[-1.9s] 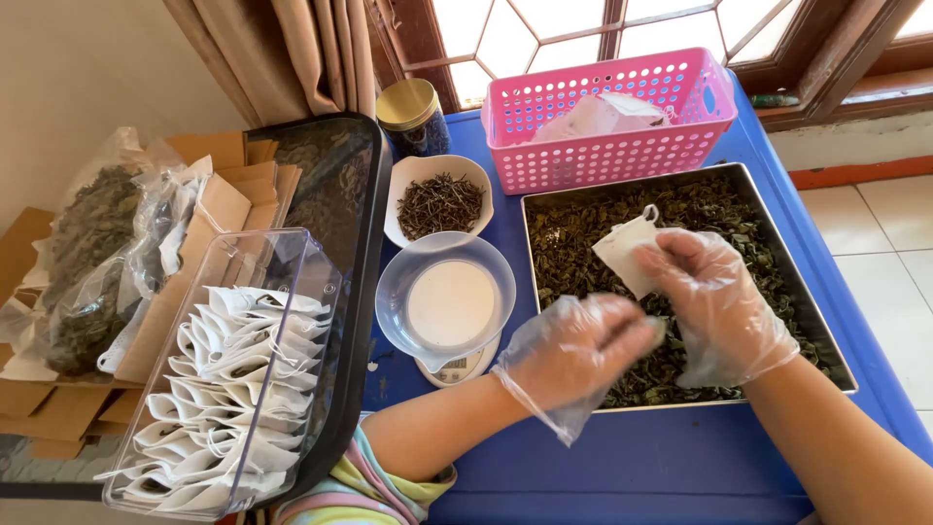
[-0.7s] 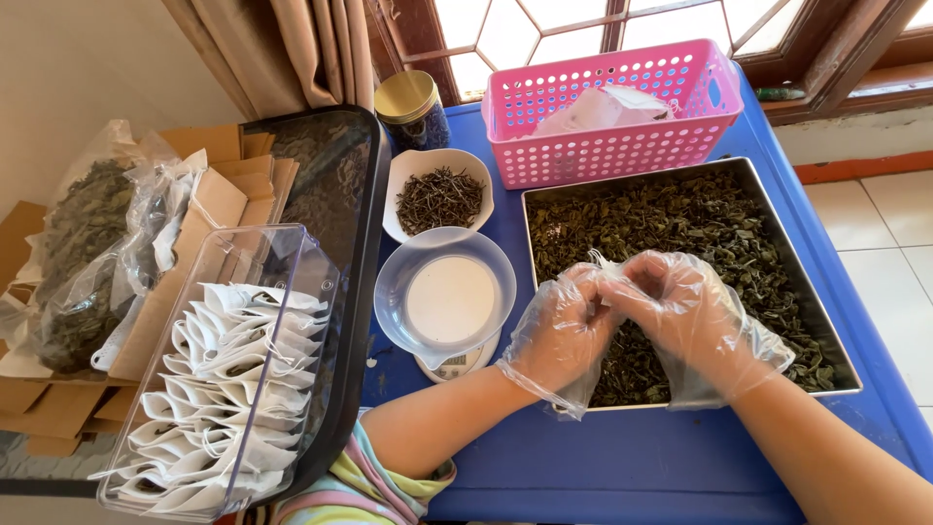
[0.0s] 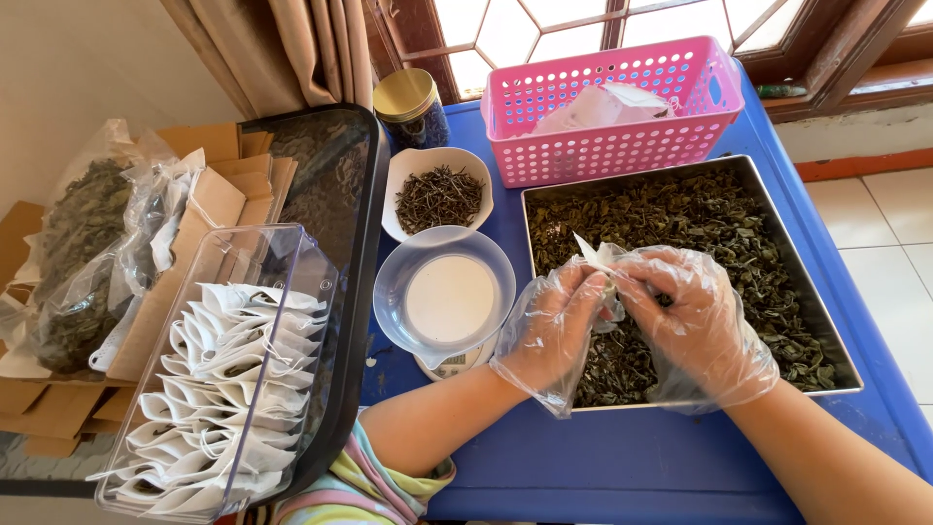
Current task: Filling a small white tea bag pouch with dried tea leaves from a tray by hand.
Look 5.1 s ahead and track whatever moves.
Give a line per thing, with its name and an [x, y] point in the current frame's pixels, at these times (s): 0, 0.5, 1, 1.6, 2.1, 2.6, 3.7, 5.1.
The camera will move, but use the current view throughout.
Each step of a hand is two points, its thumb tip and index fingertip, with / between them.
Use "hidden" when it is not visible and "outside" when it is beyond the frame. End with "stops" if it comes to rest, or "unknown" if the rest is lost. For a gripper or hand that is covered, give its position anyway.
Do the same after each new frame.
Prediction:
small white tea bag pouch: [598, 261] [595, 260] [597, 254] [604, 259] [605, 263] [600, 272] [604, 281] [627, 318]
left hand: [603, 270]/[618, 282] [604, 269]/[619, 294] [594, 270]/[605, 282] [606, 276]/[609, 278] [611, 274]/[618, 281] [607, 279]/[614, 294] [612, 296]/[612, 326] [630, 328]/[622, 317]
right hand: [616, 266]/[621, 266] [612, 269]/[615, 261] [592, 271]/[614, 266] [610, 272]/[620, 274] [620, 265]/[615, 273] [609, 278]/[617, 285] [619, 305]/[617, 288] [606, 318]/[619, 293]

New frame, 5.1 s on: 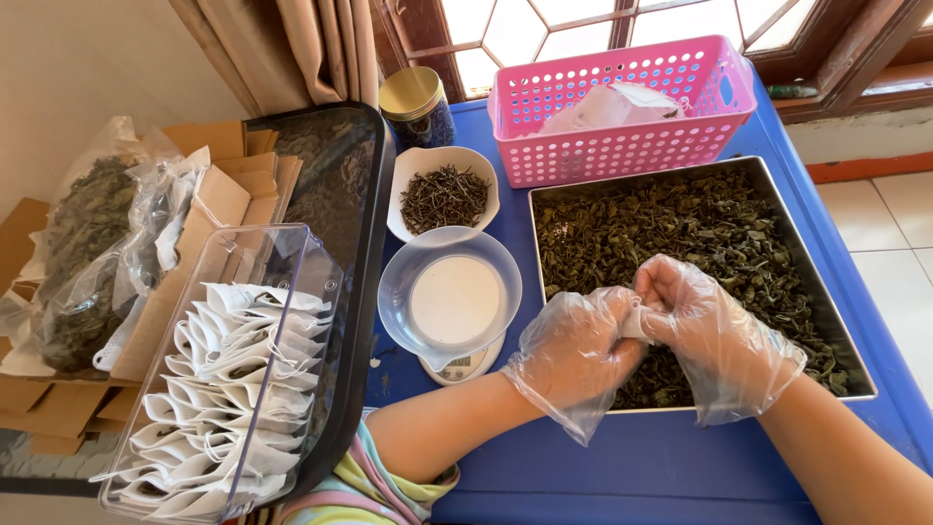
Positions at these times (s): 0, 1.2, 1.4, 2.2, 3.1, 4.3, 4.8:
small white tea bag pouch: [636, 322] [627, 322] [618, 311] [650, 360] [636, 326] [604, 285] [595, 281]
left hand: [640, 332]/[631, 321] [633, 330]/[614, 328] [628, 319]/[612, 319] [652, 369]/[632, 364] [643, 343]/[634, 347] [624, 300]/[609, 289] [621, 298]/[620, 268]
right hand: [614, 321]/[627, 297] [620, 317]/[610, 287] [635, 302]/[619, 261] [663, 300]/[651, 281] [632, 253]/[619, 233] [618, 277]/[609, 261] [603, 286]/[606, 274]

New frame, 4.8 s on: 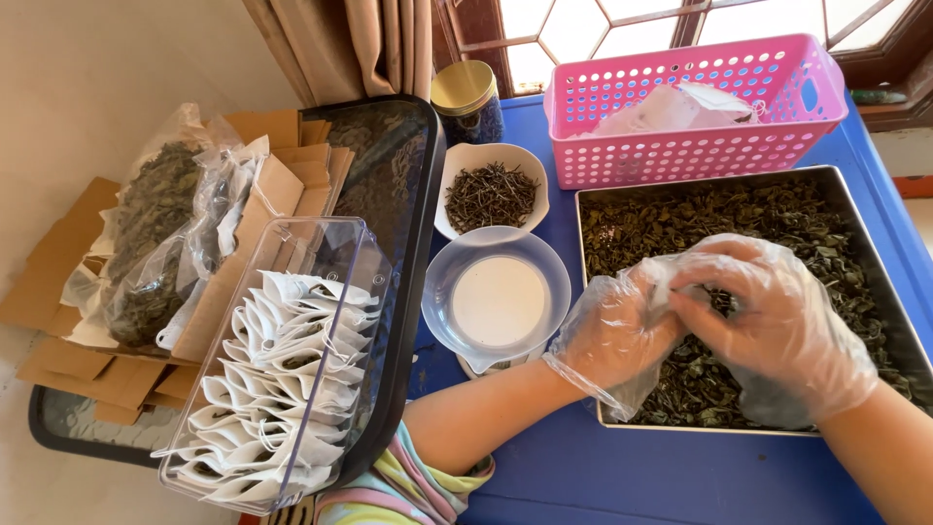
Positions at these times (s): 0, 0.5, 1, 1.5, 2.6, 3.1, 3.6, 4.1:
left hand: [690, 309]/[689, 277] [688, 303]/[677, 279] [694, 305]/[675, 300] [695, 304]/[683, 280] [693, 310]/[663, 258] [687, 300]/[674, 297] [674, 302]/[663, 309] [685, 305]/[668, 310]
right hand: [673, 296]/[677, 283] [690, 279]/[690, 278] [707, 272]/[700, 265] [691, 274]/[688, 270] [688, 278]/[692, 273] [693, 281]/[668, 279] [684, 301]/[687, 298] [715, 258]/[714, 237]

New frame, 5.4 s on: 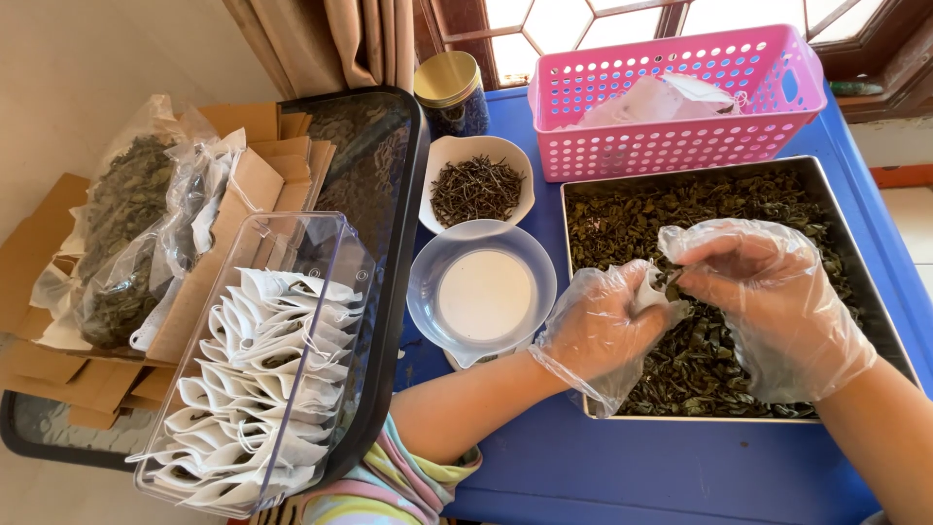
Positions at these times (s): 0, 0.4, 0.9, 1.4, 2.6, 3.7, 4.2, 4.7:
left hand: [679, 303]/[637, 311] [673, 304]/[639, 309] [674, 305]/[645, 307] [673, 303]/[655, 301] [678, 303]/[650, 302] [678, 303]/[651, 294] [684, 302]/[650, 295] [666, 297]/[645, 278]
right hand: [682, 278]/[682, 262] [691, 273]/[680, 267] [684, 268]/[688, 285] [675, 283]/[680, 293] [680, 273]/[679, 265] [675, 276]/[667, 265] [680, 268]/[678, 272] [647, 296]/[634, 289]

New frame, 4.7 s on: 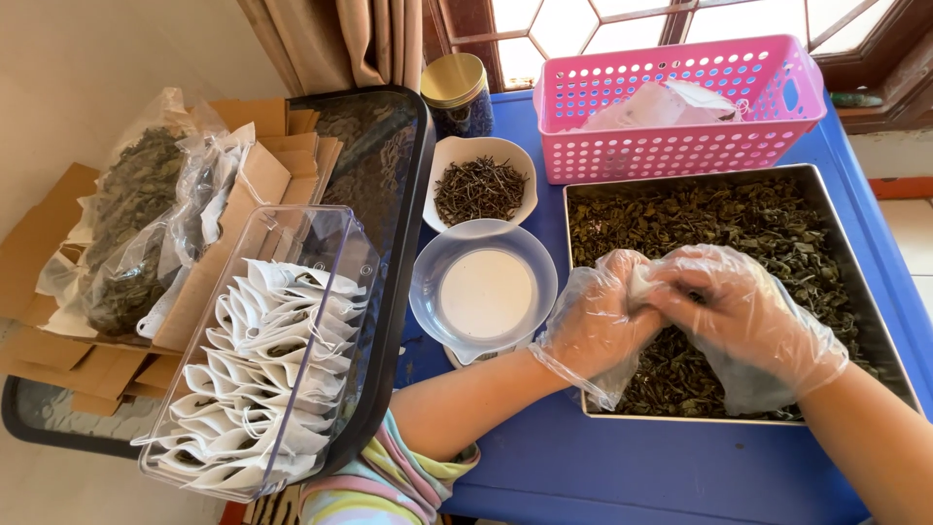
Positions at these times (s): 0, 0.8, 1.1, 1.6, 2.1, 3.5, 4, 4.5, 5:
small white tea bag pouch: [641, 284] [663, 260] [657, 260] [661, 261] [666, 265] [653, 247] [660, 259] [656, 269] [656, 266]
left hand: [667, 300]/[647, 280] [643, 267]/[639, 262] [645, 272]/[640, 272] [645, 274]/[640, 273] [645, 276]/[639, 280] [632, 264]/[629, 263] [642, 268]/[637, 265] stops
right hand: [649, 298]/[637, 292] [693, 254]/[697, 241] [680, 266]/[677, 255] [689, 257]/[685, 251] [697, 255]/[692, 261] [696, 253]/[690, 236] [684, 259]/[686, 258] [669, 279]/[665, 272] [678, 268]/[678, 263]

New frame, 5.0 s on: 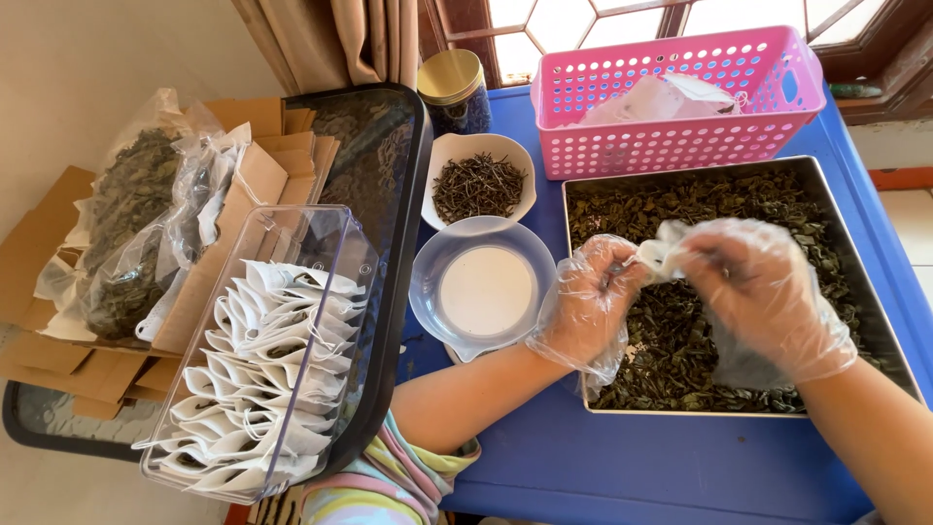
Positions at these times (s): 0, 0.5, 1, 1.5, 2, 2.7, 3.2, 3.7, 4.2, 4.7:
small white tea bag pouch: [656, 260] [648, 274] [630, 284] [640, 290] [650, 297] [632, 278] [639, 283] [654, 296] stops
left hand: [639, 266]/[640, 262] [666, 307]/[650, 260] [675, 296]/[651, 298] [676, 300]/[643, 304] [681, 304]/[658, 303] [667, 291]/[654, 287] [669, 292]/[659, 290] [682, 311]/[681, 289] stops
right hand: [679, 261]/[678, 256] [677, 277]/[673, 267] [672, 279]/[655, 257] [680, 275]/[653, 250] [696, 286]/[676, 277] [665, 298]/[660, 278] [702, 250]/[703, 234] [691, 291]/[676, 276] [668, 304]/[661, 294] [665, 294]/[653, 287]

